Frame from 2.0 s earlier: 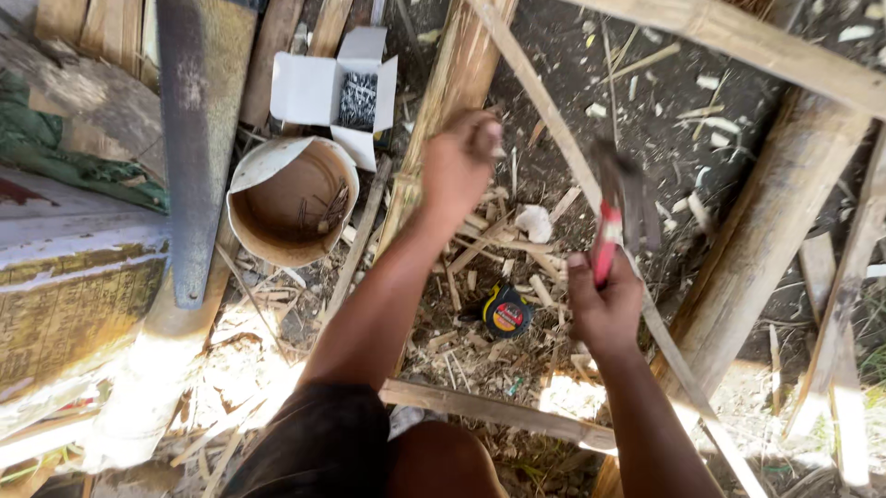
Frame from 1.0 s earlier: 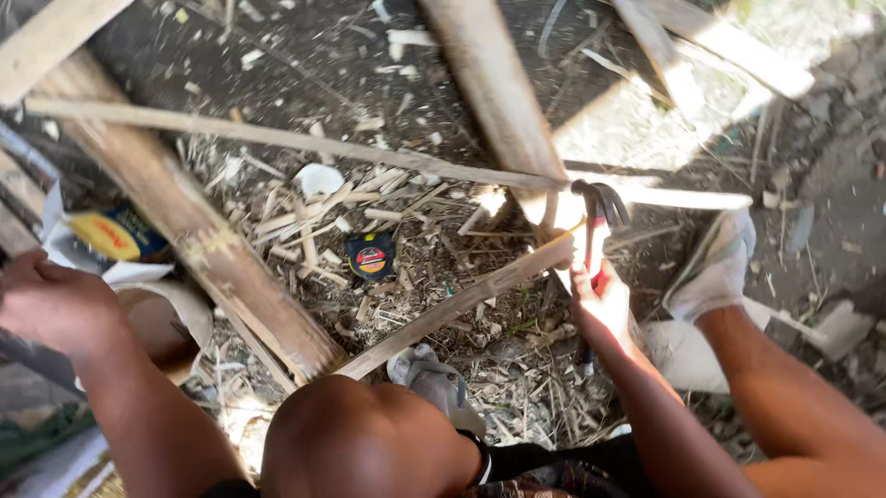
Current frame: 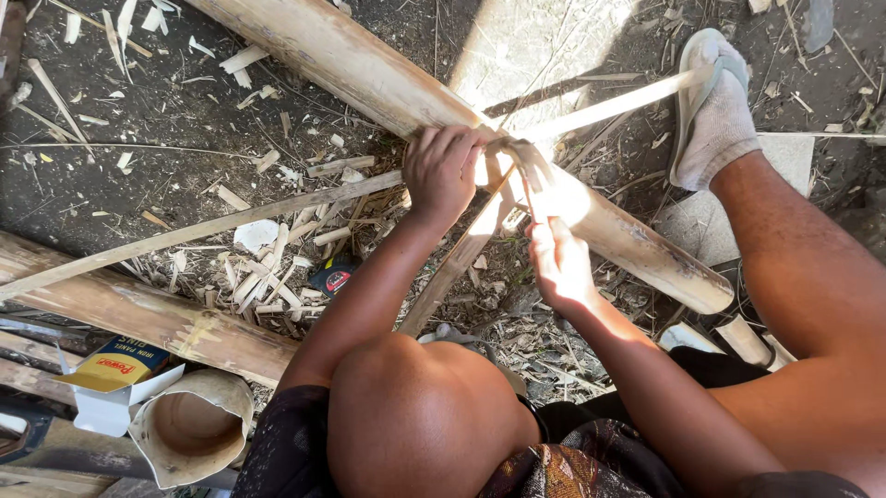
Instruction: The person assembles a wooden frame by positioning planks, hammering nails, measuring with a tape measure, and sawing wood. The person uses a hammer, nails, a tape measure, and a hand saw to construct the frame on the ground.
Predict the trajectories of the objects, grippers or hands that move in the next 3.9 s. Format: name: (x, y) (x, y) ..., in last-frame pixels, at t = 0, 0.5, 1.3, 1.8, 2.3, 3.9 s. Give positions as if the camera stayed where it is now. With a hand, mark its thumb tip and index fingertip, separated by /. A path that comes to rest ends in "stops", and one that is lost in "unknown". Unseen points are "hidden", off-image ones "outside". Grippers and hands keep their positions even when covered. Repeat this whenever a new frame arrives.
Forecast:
claw hammer with red and blue handle: (534, 208) (542, 206) (546, 200) (549, 201) (532, 203) (378, 264)
left hand: (478, 146)/(477, 136) (477, 143)/(475, 136) (441, 146)/(425, 171) (446, 148)/(427, 187) (454, 150)/(435, 188) (150, 312)/(150, 307)
right hand: (542, 227)/(533, 235) (539, 226)/(529, 218) (548, 222)/(538, 236) (537, 220)/(526, 228) (541, 225)/(545, 209) (386, 283)/(400, 266)

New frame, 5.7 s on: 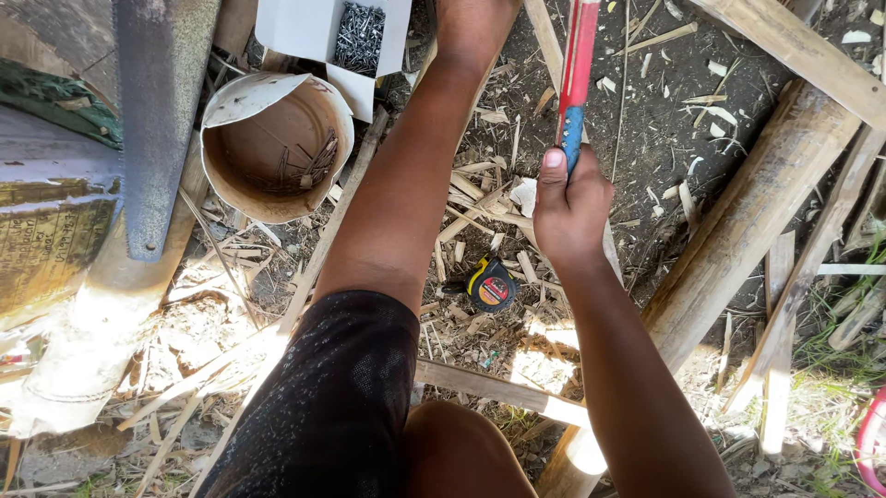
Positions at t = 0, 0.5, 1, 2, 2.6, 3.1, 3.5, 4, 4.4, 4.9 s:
claw hammer with red and blue handle: (577, 69) (547, 55) (572, 49) (575, 238) (616, 407) (621, 423) (631, 425) (621, 401) (624, 427) (607, 411)
right hand: (550, 144)/(550, 169) (538, 135)/(546, 155) (546, 131)/(547, 147) (546, 281)/(542, 294) (606, 432)/(599, 433) (618, 446)/(602, 449) (624, 442)/(615, 442) (614, 439)/(606, 440) (618, 444)/(626, 434) (600, 434)/(599, 435)

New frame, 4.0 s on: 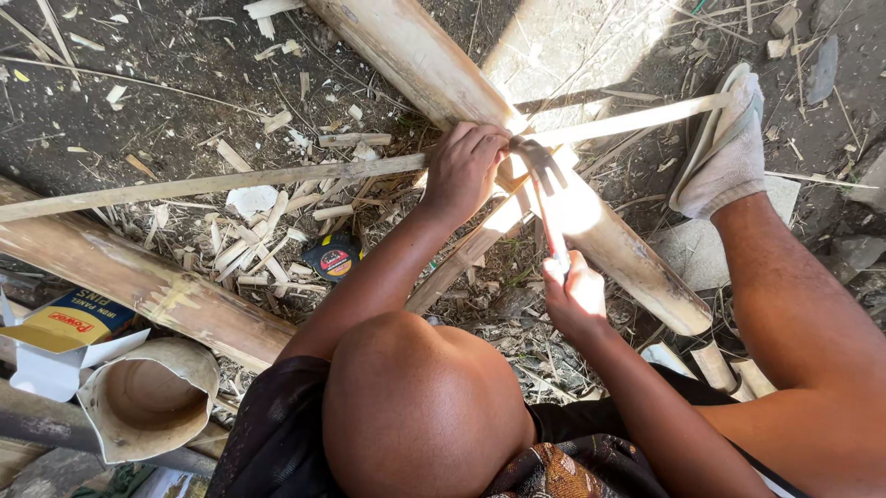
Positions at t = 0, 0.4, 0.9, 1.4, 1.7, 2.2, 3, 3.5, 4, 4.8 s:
claw hammer with red and blue handle: (550, 221) (575, 241) (561, 233) (453, 248) (362, 274) (318, 270) (280, 377) (291, 378) (310, 336) (352, 403)
long thin bamboo strip: (268, 426) (268, 426) (268, 426) (268, 426) (268, 426) (313, 471) (163, 430) (245, 323) (236, 353) (236, 353)
left hand: (501, 155)/(501, 147) (492, 154)/(506, 123) (482, 163)/(493, 133) (162, 345)/(139, 341) (221, 480)/(217, 479) (310, 457)/(293, 460) outside (305, 424)/(278, 414) (130, 428)/(125, 422) (173, 443)/(184, 436)
right hand: (555, 277)/(564, 274) (565, 274)/(578, 248) (558, 271)/(570, 263) (469, 300)/(492, 292) (403, 323)/(420, 303) (369, 313)/(370, 287) (269, 409)/(294, 402) (297, 277)/(313, 275) (366, 301)/(360, 279) (406, 361)/(427, 342)

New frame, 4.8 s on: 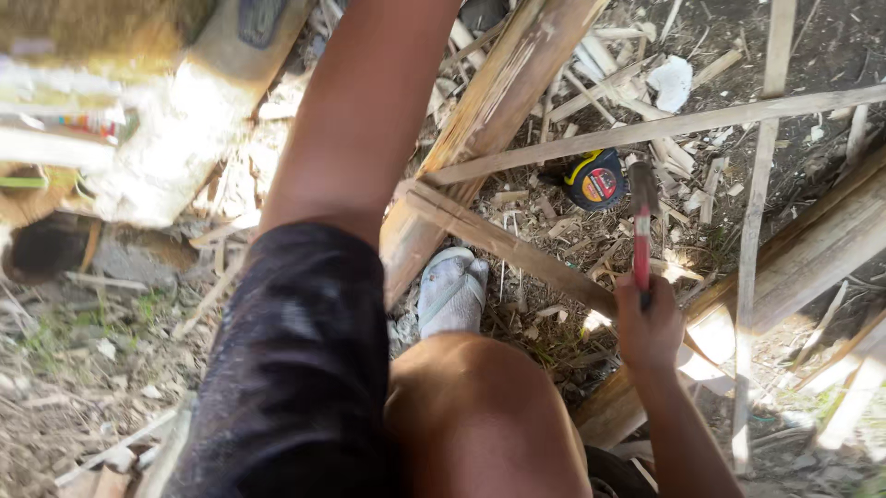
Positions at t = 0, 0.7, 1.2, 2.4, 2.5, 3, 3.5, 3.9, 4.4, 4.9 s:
claw hammer with red and blue handle: (642, 252) (539, 143) (535, 151) (515, 271) (505, 259) (567, 268) (516, 273) (473, 267) (480, 251) (566, 283)
long thin bamboo strip: (706, 122) (682, 134) (680, 138) (698, 137) (700, 138) (696, 138) (699, 153) (692, 159) (701, 165) (706, 156)
left hand: (471, 6)/(464, 16) (406, 188)/(401, 163) (429, 191)/(426, 183) (451, 196)/(455, 188) (448, 198)/(454, 186) (552, 197)/(540, 186) (570, 195)/(561, 156) (540, 199)/(540, 180) stops
right hand: (625, 278)/(634, 290) (553, 170)/(561, 148) (549, 175)/(566, 145) (516, 299)/(528, 298) (521, 295)/(534, 294) (573, 293)/(575, 308) (550, 293)/(547, 291) (515, 286)/(516, 283) (531, 276)/(534, 270) (545, 257)/(533, 228)

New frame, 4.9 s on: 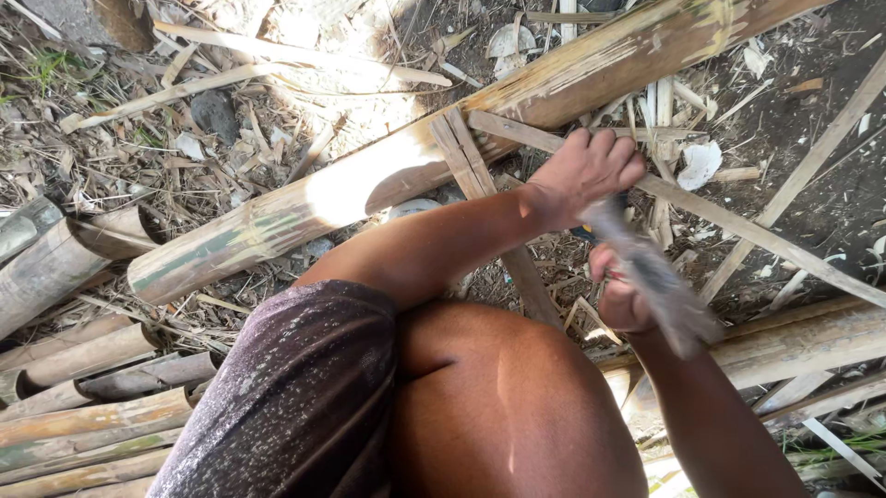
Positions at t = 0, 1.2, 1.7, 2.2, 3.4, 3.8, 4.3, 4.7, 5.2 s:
claw hammer with red and blue handle: (630, 270) (726, 279) (884, 412) outside outside outside outside outside outside
long thin bamboo strip: (748, 232) (787, 265) (787, 265) (787, 265) (783, 208) (771, 194) (776, 194) (782, 228) (782, 228)
right hand: (599, 242)/(593, 212) (702, 309)/(655, 303) (840, 410)/(798, 391) outside outside outside outside outside/(881, 377) outside/(852, 357)

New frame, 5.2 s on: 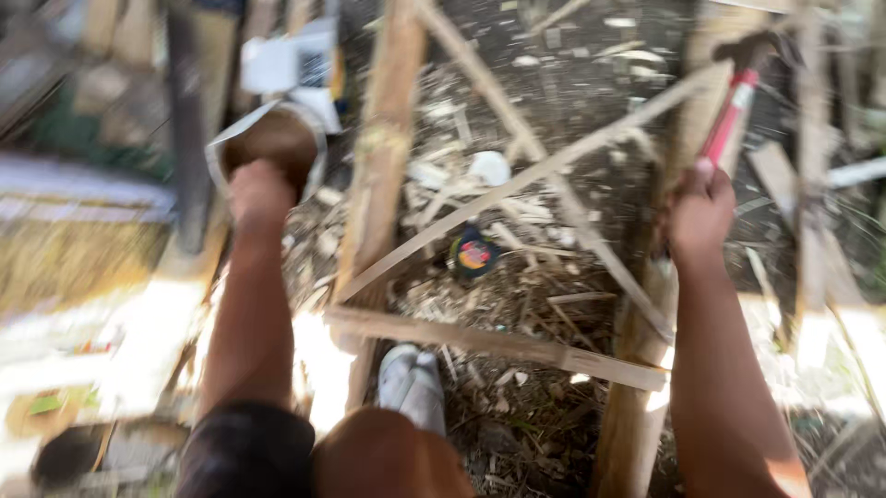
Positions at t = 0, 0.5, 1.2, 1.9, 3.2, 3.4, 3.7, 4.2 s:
claw hammer with red and blue handle: (723, 127) (564, 160) (539, 194) (757, 144) (832, 128) (820, 108) (791, 108) (787, 116)
long thin bamboo strip: (554, 163) (554, 163) (554, 163) (528, 151) (564, 154) stops
left hand: (282, 183)/(275, 181) (269, 131)/(263, 134) (308, 54)/(298, 43) (756, 24)/(775, 9) (636, 37)/(668, 2) (515, 22)/(524, 4) (330, 58)/(333, 45) (326, 77)/(324, 75)
right hand: (702, 156)/(683, 177) (539, 224)/(537, 231) (530, 254)/(527, 267) (715, 193)/(700, 216) (762, 162)/(738, 183) (761, 166)/(733, 188) (734, 167)/(709, 194) (732, 170)/(718, 195)

